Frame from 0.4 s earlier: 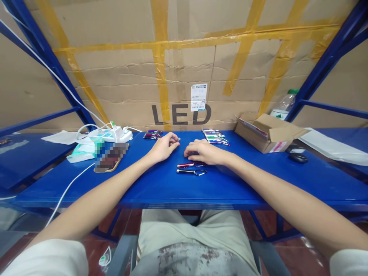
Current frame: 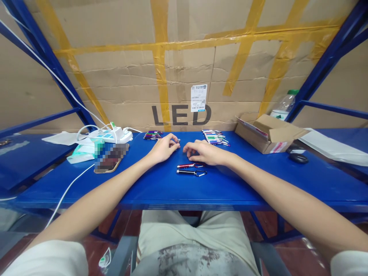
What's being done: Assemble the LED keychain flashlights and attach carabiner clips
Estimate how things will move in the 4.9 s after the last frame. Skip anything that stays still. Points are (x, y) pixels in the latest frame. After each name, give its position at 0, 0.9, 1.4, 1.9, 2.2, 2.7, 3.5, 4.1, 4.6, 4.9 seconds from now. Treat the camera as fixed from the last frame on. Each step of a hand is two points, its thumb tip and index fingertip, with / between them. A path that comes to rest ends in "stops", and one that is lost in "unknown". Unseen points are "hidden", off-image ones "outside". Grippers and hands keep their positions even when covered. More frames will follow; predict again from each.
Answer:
blue mini flashlight body: (175, 142) (176, 143) (177, 143) (180, 144) (184, 148) (184, 147) (184, 147) (181, 147) (183, 147) (185, 148)
small silver button battery: hidden hidden hidden hidden (188, 145) (188, 146) (188, 147) (186, 153) stops
left hand: (179, 145)/(177, 142) (180, 148)/(178, 144) (180, 148)/(178, 145) (182, 149)/(182, 146) (185, 151)/(187, 150) (186, 150)/(189, 148) (185, 148)/(188, 146) (182, 150)/(186, 150) (182, 149)/(186, 149) (185, 150)/(186, 149)
right hand: (189, 159)/(184, 155) (192, 158)/(186, 154) (191, 157)/(186, 154) (194, 151)/(186, 140) (191, 147)/(185, 130) (191, 146)/(185, 131) (195, 140)/(189, 129) (193, 146)/(192, 147) (194, 149)/(192, 149) (193, 149)/(191, 149)

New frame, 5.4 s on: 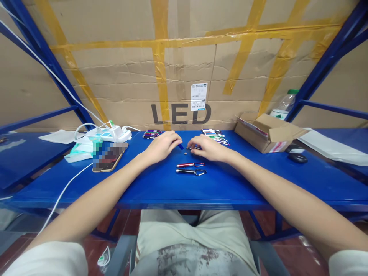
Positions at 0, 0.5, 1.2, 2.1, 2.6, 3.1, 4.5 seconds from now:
left hand: (182, 141)/(181, 144) (176, 149)/(177, 147) (183, 148)/(182, 144) (191, 155)/(190, 151) (191, 155)/(190, 152) (191, 154)/(190, 150) (184, 148)/(182, 145)
right hand: (192, 151)/(189, 150) (188, 155)/(184, 156) (194, 152)/(190, 145) (189, 148)/(190, 136) (188, 149)/(190, 136) (191, 148)/(192, 134) (191, 150)/(189, 152)

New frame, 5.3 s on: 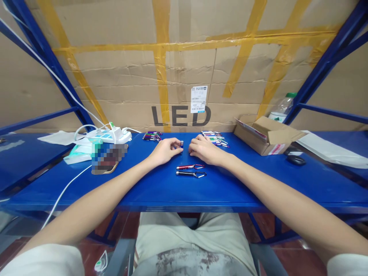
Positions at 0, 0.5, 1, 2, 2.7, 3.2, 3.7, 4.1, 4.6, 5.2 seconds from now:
blue mini flashlight body: (180, 143) (179, 143) (178, 143) (179, 142) (179, 143) (179, 143) (182, 145) (184, 148) (187, 152) (187, 152)
left hand: (183, 150)/(181, 147) (183, 149)/(180, 146) (182, 149)/(180, 146) (182, 149)/(180, 146) (182, 149)/(180, 146) (182, 149)/(180, 146) (185, 152)/(184, 149) (188, 155)/(187, 151) (192, 158)/(191, 155) (192, 158)/(192, 154)
right hand: (190, 153)/(192, 155) (189, 155)/(190, 157) (189, 158)/(191, 159) (201, 159)/(196, 156) (200, 161)/(196, 155) (202, 157)/(196, 153) (200, 160)/(195, 154) (201, 152)/(197, 142) (194, 151)/(193, 139) (194, 152)/(192, 141)

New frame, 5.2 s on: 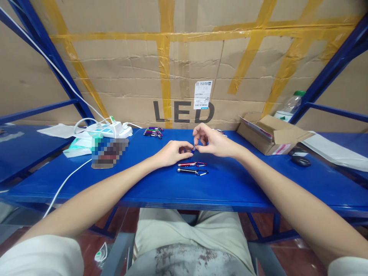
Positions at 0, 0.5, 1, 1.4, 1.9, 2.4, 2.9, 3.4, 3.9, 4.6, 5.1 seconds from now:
blue mini flashlight body: (189, 149) (189, 149) (190, 149) (189, 148) (182, 138) (183, 139) stops
left hand: (194, 155)/(194, 152) (194, 155)/(194, 152) (193, 155)/(194, 151) (191, 151)/(194, 149) (186, 144)/(182, 141) (186, 144)/(183, 142) (186, 144)/(183, 142) stops
right hand: (197, 149)/(195, 137) (196, 149)/(194, 137) (198, 148)/(195, 135) (202, 144)/(197, 136) (196, 150)/(189, 148) (197, 152)/(190, 148) (198, 155)/(190, 147) (198, 156)/(191, 147) (198, 156)/(190, 148) (197, 156)/(189, 148) (198, 152)/(191, 142)

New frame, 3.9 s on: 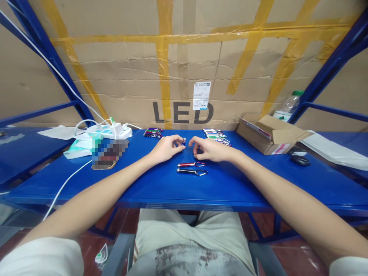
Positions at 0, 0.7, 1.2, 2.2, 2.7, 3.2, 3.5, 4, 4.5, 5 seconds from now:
blue mini flashlight body: (183, 141) (183, 141) (183, 141) (187, 149) (187, 149) (187, 148) (186, 146) stops
left hand: (186, 147)/(183, 144) (185, 147)/(183, 144) (186, 148)/(184, 144) (191, 154)/(192, 151) (191, 154)/(191, 152) (191, 152)/(193, 149) (190, 150)/(191, 147) (189, 149)/(191, 145) stops
right hand: (197, 156)/(190, 149) (197, 156)/(188, 149) (198, 152)/(190, 142) (194, 147)/(189, 132) (194, 148)/(188, 134) (201, 141)/(196, 129) (201, 142)/(195, 138) (199, 150)/(196, 150) (198, 145)/(197, 144) (194, 140)/(193, 138)

